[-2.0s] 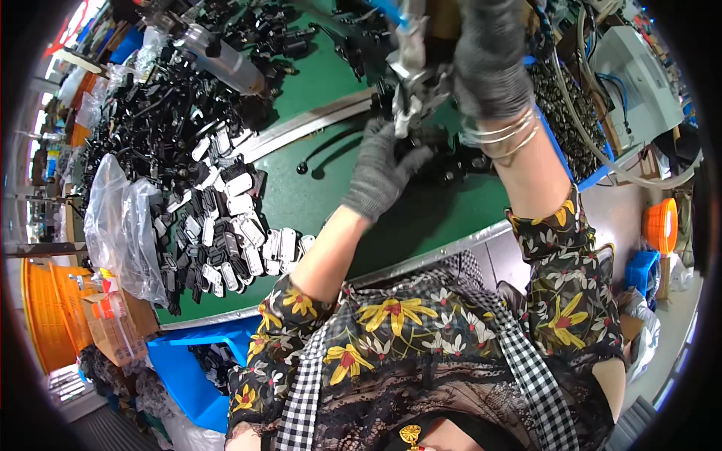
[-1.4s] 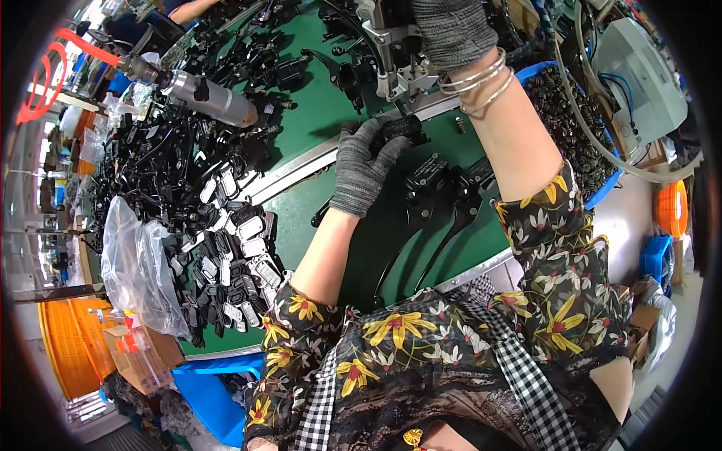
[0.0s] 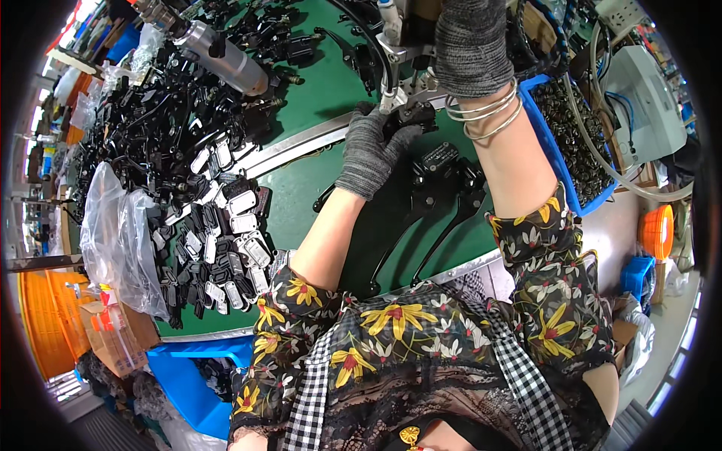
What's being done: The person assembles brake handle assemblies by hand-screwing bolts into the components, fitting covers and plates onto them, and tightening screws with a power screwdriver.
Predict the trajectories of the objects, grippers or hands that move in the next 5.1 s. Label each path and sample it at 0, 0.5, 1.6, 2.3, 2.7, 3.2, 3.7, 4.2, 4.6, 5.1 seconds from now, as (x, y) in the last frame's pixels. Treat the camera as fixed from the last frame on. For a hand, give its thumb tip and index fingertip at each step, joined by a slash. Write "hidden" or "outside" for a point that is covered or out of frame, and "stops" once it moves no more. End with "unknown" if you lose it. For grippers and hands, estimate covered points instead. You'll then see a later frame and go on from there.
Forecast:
gold auto-feed power screwdriver: hidden (447, 26) (474, 20) stops
silver pneumatic screwdriver: (223, 59) (223, 59) (223, 59) (256, 32) (424, 131) (407, 113) (410, 118) (345, 53) (253, 32) (253, 32)
black brake handle assembly: (408, 118) (417, 115) (351, 124) (337, 138) (337, 138) (337, 138) (337, 138) (337, 138) (337, 138) (358, 122)
black brake handle assembly: (431, 173) (431, 173) (379, 149) (368, 158) (368, 158) (368, 158) (368, 158) (368, 158) (368, 158) (366, 144)
black brake handle assembly: (470, 186) (470, 186) (403, 181) (416, 177) (413, 178) (403, 177) (402, 174) (407, 182) (400, 185) (388, 172)
left hand: (414, 132)/(406, 110) (425, 131)/(412, 106) (348, 195)/(329, 159) (413, 190)/(387, 161) (419, 191)/(400, 167) (416, 188)/(393, 167) (410, 186)/(394, 165) (402, 201)/(375, 163) (378, 233)/(324, 160) (343, 199)/(333, 194)

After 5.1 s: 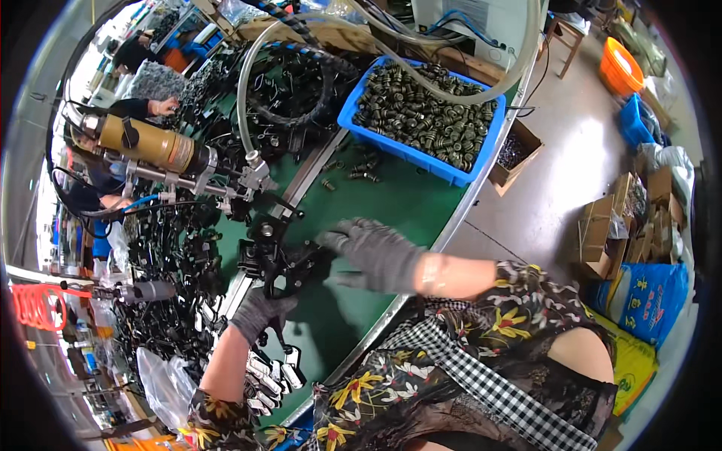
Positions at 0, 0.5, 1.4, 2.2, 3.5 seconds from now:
black brake handle assembly: (259, 248) (291, 251) (285, 263) (290, 258) (269, 280)
black brake handle assembly: (271, 262) (293, 307) (328, 309) (330, 297) (263, 328)
black brake handle assembly: (307, 265) (387, 276) (378, 265) (375, 254) (350, 283)
left hand: (295, 301)/(289, 301) (352, 307)/(345, 278) (324, 317)/(333, 284) (336, 289)/(336, 271) (326, 323)/(303, 286)
right hand: (338, 275)/(326, 234) (413, 79)/(406, 68) (460, 57)/(456, 53) (446, 63)/(440, 57) (314, 251)/(303, 233)

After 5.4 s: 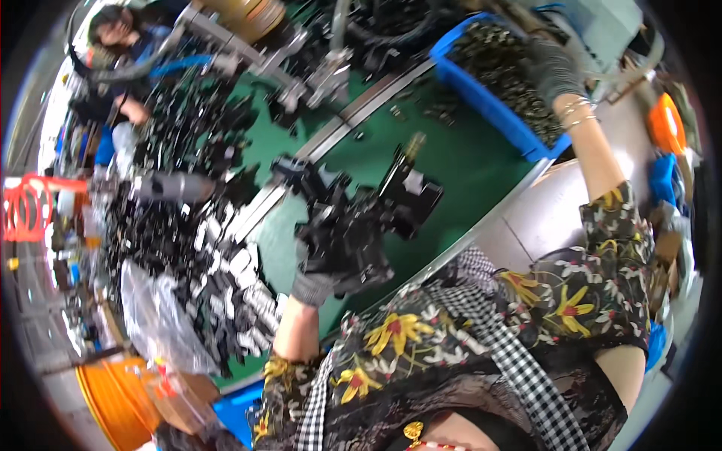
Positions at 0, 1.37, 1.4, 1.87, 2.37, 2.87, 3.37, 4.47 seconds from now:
black brake handle assembly: (302, 180) (281, 189) (279, 190) (264, 200) (262, 206) (285, 191) (298, 198) (253, 201)
black brake handle assembly: (350, 246) (342, 240) (342, 240) (359, 236) (341, 237) (368, 229) (380, 236) (340, 228)
black brake handle assembly: (407, 196) (386, 210) (386, 210) (354, 166) (344, 189) (381, 172) (385, 176) (358, 163)
brass bolt with washers: (415, 144) hidden hidden (360, 127) (346, 142) (380, 138) (385, 146) (335, 121)
brass bolt with washers: hidden (362, 190) (361, 190) (374, 188) (381, 187) (386, 186) (398, 193) (339, 171)
left hand: (318, 229)/(342, 199) (337, 247)/(324, 202) (348, 249)/(325, 202) (326, 239)/(315, 218) (310, 231)/(302, 209) (326, 232)/(322, 207) (341, 234)/(336, 213) (316, 227)/(308, 204)
right hand: (525, 58)/(530, 46) (374, 198)/(367, 169) (372, 199)/(366, 168) (367, 189)/(377, 165) (370, 179)/(389, 197) (441, 70)/(440, 68) (475, 43)/(471, 39) (434, 117)/(424, 94)

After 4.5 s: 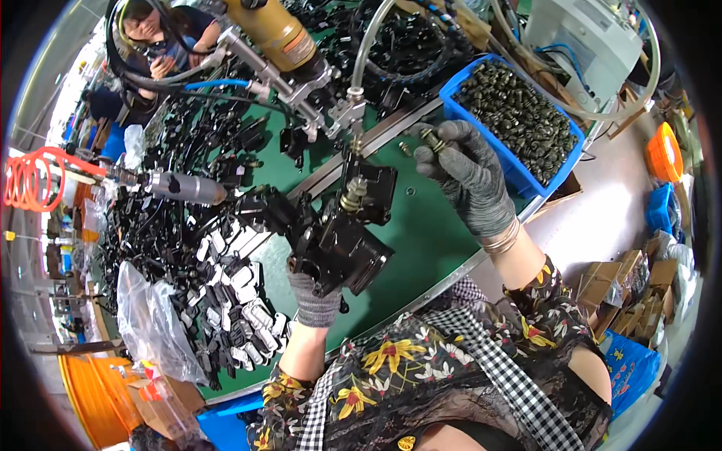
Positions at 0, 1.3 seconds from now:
black brake handle assembly: (269, 211) (331, 213)
black brake handle assembly: (347, 248) (401, 272)
black brake handle assembly: (372, 189) (384, 232)
brass bolt with washers: (354, 194) (437, 234)
brass bolt with washers: (433, 141) (362, 202)
left hand: (325, 245)/(320, 222) (336, 273)/(315, 244)
right hand: (451, 156)/(444, 134) (380, 206)/(362, 192)

